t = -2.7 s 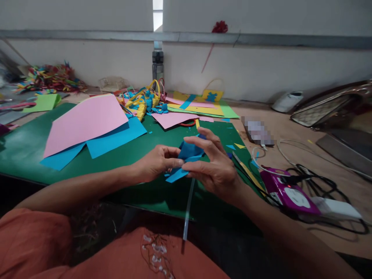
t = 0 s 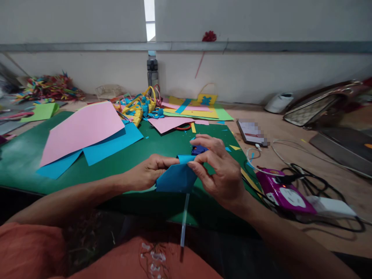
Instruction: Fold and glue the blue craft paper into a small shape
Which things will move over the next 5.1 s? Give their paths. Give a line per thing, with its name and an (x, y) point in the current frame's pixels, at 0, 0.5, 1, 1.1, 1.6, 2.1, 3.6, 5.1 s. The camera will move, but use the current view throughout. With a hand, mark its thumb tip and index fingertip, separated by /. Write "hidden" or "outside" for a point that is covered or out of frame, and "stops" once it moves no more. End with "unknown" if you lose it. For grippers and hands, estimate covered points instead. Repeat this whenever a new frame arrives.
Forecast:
small folded blue paper: (178, 174) (176, 171) (177, 169) (177, 168) (178, 164) (178, 164) (177, 166) (178, 158)
left hand: (181, 174)/(191, 178) (181, 175)/(183, 175) (177, 168)/(169, 179) (177, 167)/(167, 178) (175, 162)/(164, 174) (175, 165)/(172, 173) (177, 166)/(168, 152) (174, 167)/(173, 137)
right hand: (191, 160)/(196, 167) (186, 161)/(190, 168) (187, 162)/(188, 167) (192, 160)/(191, 164) (196, 154)/(196, 161) (188, 162)/(190, 153) (188, 165)/(183, 154) (189, 163)/(184, 150)

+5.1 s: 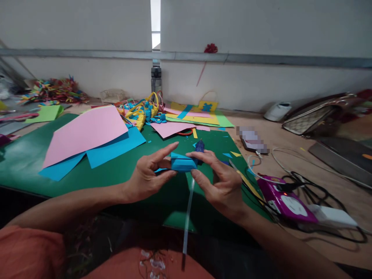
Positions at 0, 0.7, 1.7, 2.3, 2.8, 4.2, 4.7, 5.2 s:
small folded blue paper: (181, 164) (174, 151) (175, 163) (173, 162) (165, 158) (179, 161) (177, 155) (170, 151)
dark blue hot glue gun: (200, 150) (200, 150) (200, 150) (200, 150) (200, 150) (200, 150) (202, 154) (232, 142)
left hand: (177, 173)/(177, 143) (170, 158)/(167, 133) (171, 166)/(178, 152) (172, 166)/(179, 145) (171, 170)/(183, 152) (170, 163)/(174, 164) (170, 157)/(168, 157) (160, 154)/(167, 156)
right hand: (192, 168)/(188, 156) (209, 153)/(208, 139) (176, 168)/(177, 166) (179, 168)/(173, 165) (177, 170)/(172, 165) (194, 159)/(192, 150) (222, 167)/(209, 155) (225, 155)/(228, 167)

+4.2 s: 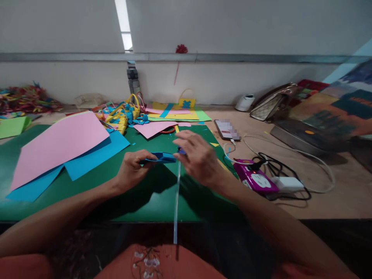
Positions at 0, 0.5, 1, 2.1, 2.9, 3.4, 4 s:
small folded blue paper: (163, 157) (160, 152) (153, 149) (155, 151) (155, 152) (155, 153) (152, 147)
dark blue hot glue gun: (183, 151) (185, 148) (204, 132) (193, 150) (192, 150) (194, 151) (197, 138)
left hand: (154, 160)/(158, 161) (153, 154)/(151, 155) (143, 153)/(150, 154) (139, 156)/(151, 158) (144, 154)/(152, 159) (143, 154)/(152, 160) (144, 148)/(145, 149)
right hand: (175, 153)/(173, 145) (204, 157)/(192, 148) (200, 145)/(206, 156) (193, 164)/(198, 167) (191, 167)/(195, 169) (192, 168)/(197, 170) (203, 144)/(200, 131)

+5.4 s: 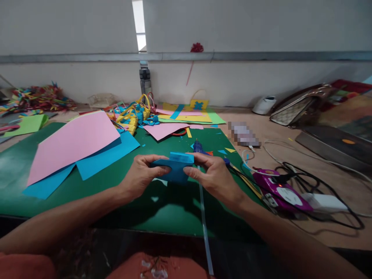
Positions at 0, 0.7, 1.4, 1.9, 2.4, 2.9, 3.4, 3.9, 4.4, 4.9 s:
small folded blue paper: (177, 167) (177, 169) (177, 170) (176, 171) (176, 171) (176, 172) (173, 171) (169, 173) (169, 167) (174, 168)
left hand: (171, 169)/(170, 162) (175, 171)/(173, 167) (175, 177)/(178, 175) (176, 176)/(182, 168) (177, 174)/(179, 177) (176, 177)/(183, 167) (175, 177)/(178, 174) (174, 175)/(175, 176) (176, 176)/(174, 178) (169, 155)/(175, 166)
right hand: (182, 167)/(177, 159) (182, 168)/(175, 162) (181, 169)/(176, 157) (181, 169)/(175, 157) (185, 164)/(175, 156) (187, 163)/(177, 158) (183, 165)/(174, 163) (183, 167)/(174, 165) (187, 165)/(183, 159) (181, 184)/(179, 180)

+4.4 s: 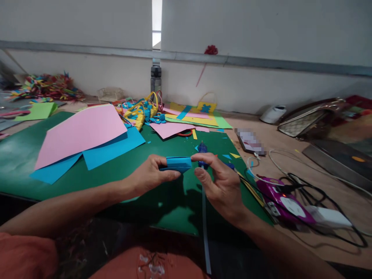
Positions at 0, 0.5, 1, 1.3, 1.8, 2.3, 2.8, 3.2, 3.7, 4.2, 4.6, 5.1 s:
small folded blue paper: (177, 165) (181, 167) (182, 157) (185, 157) (185, 157) (184, 156) (183, 155) (183, 154) (183, 153) (181, 153) (178, 142) (172, 163)
left hand: (182, 175)/(180, 177) (178, 154)/(183, 165) (176, 149)/(184, 157) (180, 151)/(189, 155) (180, 151)/(187, 155) (178, 153)/(183, 159) (175, 151)/(177, 161) (176, 152)/(185, 155) (177, 152)/(184, 157) (189, 156)/(186, 159) (178, 156)/(178, 160) (168, 175)/(164, 179)
right hand: (195, 165)/(191, 159) (187, 184)/(186, 179) (180, 181)/(176, 168) (187, 177)/(183, 156) (194, 177)/(184, 155) (195, 178)/(189, 156) (193, 177)/(185, 154) (191, 175)/(181, 156) (191, 175)/(181, 157) (177, 193)/(179, 166) (185, 185)/(181, 173) (190, 169)/(187, 167)

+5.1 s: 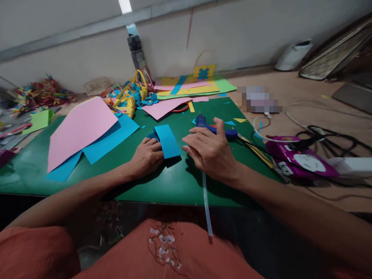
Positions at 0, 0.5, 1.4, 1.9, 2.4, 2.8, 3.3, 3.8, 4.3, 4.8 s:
small folded blue paper: (166, 143) (164, 146) (165, 144) (166, 144) (166, 144) (166, 144) (165, 144) (165, 143) (168, 140) (181, 139)
left hand: (167, 155)/(164, 160) (163, 170)/(161, 165) (169, 171)/(170, 162) (167, 169)/(167, 162) (166, 174)/(168, 162) (169, 173)/(173, 160) (159, 169)/(162, 163) (158, 162)/(160, 161) (160, 133)/(158, 141) (173, 136)/(166, 140)
right hand: (184, 145)/(183, 143) (181, 145)/(180, 138) (181, 147)/(178, 136) (181, 148)/(179, 136) (181, 148)/(179, 135) (181, 149)/(179, 133) (181, 149)/(179, 137) (181, 151)/(181, 148) (188, 143)/(186, 122) (194, 139)/(188, 125)

